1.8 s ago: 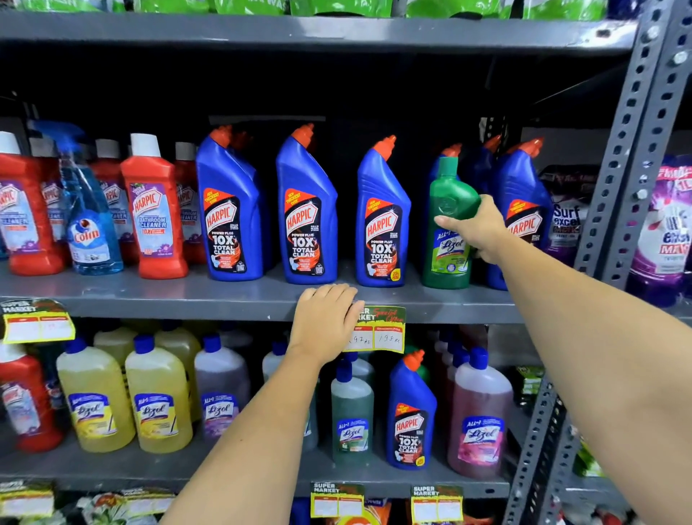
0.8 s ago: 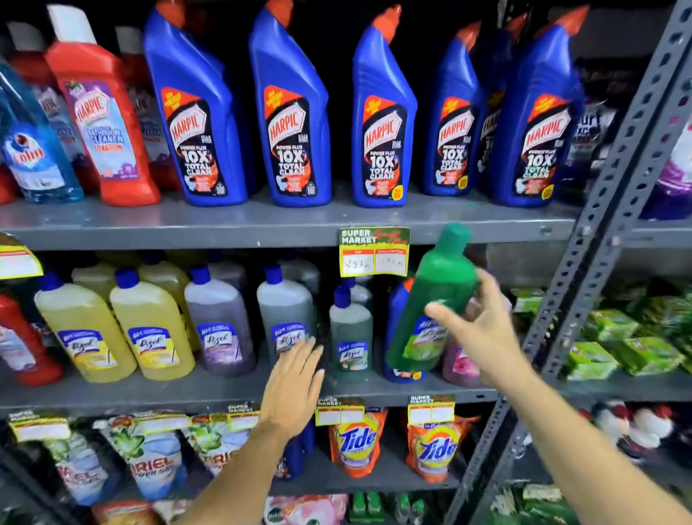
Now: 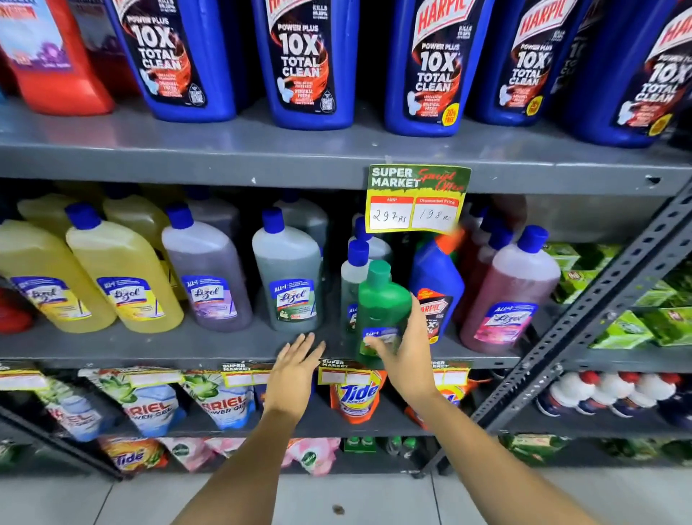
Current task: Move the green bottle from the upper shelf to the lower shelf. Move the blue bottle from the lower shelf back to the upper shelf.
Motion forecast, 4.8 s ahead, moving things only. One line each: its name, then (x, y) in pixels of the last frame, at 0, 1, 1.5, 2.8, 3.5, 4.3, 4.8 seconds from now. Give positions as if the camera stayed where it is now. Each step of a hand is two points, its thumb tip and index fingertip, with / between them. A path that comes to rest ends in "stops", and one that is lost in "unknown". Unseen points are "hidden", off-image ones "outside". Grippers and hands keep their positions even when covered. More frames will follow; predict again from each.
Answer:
blue Harpic toilet cleaner bottle: (438, 287) (438, 287) (443, 300) outside outside outside outside
left hand: (293, 397)/(317, 358) (294, 386)/(318, 350) (327, 359)/(321, 334) (370, 153)/(346, 140) (370, 148)/(346, 139) (374, 144)/(349, 137) (372, 141)/(354, 129)
right hand: (366, 336)/(400, 294) (441, 282)/(468, 251) (437, 312)/(458, 276) (597, 37)/outside (501, 113)/(629, 30) (493, 116)/(582, 38) (502, 113)/(622, 29)

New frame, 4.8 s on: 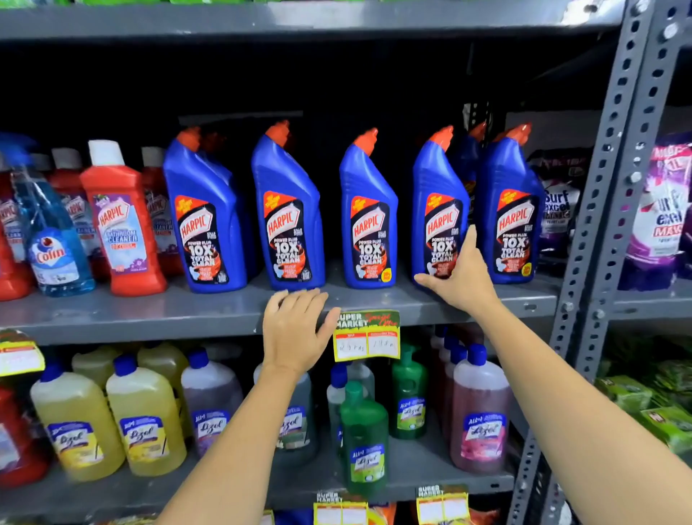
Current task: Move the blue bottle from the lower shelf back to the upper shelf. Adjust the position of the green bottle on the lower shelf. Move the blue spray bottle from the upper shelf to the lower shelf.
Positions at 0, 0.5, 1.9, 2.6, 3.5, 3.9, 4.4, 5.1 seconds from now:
green Lizol bottle: (364, 439) (364, 439) (403, 421) (410, 418) (394, 428) hidden hidden hidden
blue Harpic toilet cleaner bottle: (440, 212) (425, 238) (425, 238) (425, 238) (425, 238) hidden hidden hidden
left hand: (331, 303)/(322, 295) (298, 488)/(297, 483) (313, 519)/(306, 499) (312, 519)/(306, 499) (172, 412)/(170, 385) outside outside outside
right hand: (417, 276)/(474, 227) (371, 458)/(398, 417) (376, 457)/(420, 431) (388, 456)/(427, 422) (224, 349)/(227, 326) (66, 316)/(77, 294) (7, 286)/(15, 264) (7, 221)/(73, 198)

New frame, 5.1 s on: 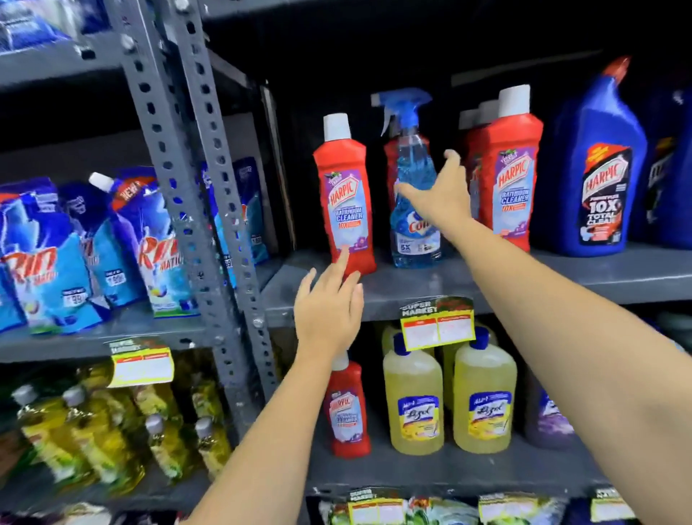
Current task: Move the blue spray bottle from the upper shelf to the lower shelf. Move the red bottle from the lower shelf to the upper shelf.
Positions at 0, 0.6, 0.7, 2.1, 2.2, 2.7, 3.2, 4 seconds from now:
blue Colin spray bottle: (414, 186) (425, 165) (433, 149) (424, 415) (425, 415) (420, 412) stops
red Harpic bathroom cleaner bottle: (346, 408) (346, 408) (346, 408) (346, 408) (346, 408) (346, 408) (345, 400) (418, 222)
left hand: (356, 279)/(353, 274) (351, 281)/(346, 294) (349, 280)/(344, 294) (358, 505)/(351, 476) (358, 506)/(351, 474) (356, 507)/(348, 476) (357, 514)/(349, 479) (344, 336)/(348, 313)
right hand: (396, 185)/(441, 158) (402, 179)/(431, 161) (408, 167)/(432, 148) (419, 478)/(444, 441) (425, 475)/(447, 447) (415, 448)/(437, 435) (326, 409)/(351, 378) (387, 246)/(404, 213)

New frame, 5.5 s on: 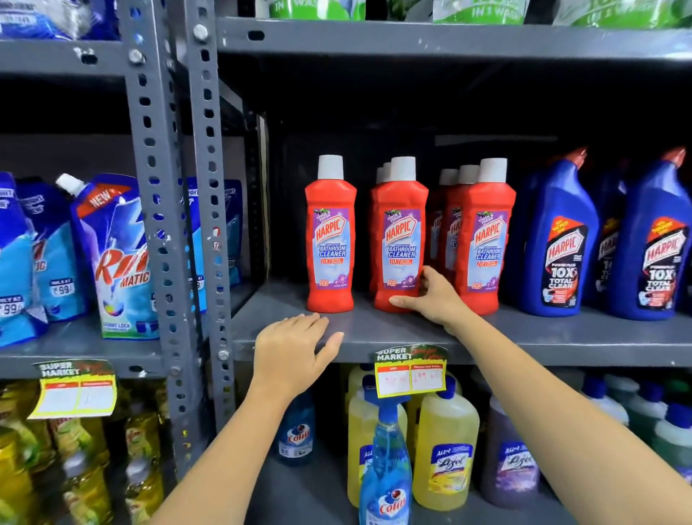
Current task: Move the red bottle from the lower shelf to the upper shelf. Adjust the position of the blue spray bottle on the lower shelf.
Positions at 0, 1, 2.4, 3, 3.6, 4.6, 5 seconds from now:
blue Colin spray bottle: (387, 468) (387, 468) (385, 463) (333, 460) (321, 453) (290, 438) (289, 437)
left hand: (335, 327)/(321, 321) (334, 328)/(321, 322) outside outside outside outside outside
right hand: (390, 304)/(404, 276) (394, 303)/(402, 276) (383, 506)/(391, 464) (328, 496)/(346, 465) (323, 459)/(343, 422) (289, 443)/(308, 410) (289, 443)/(305, 407)

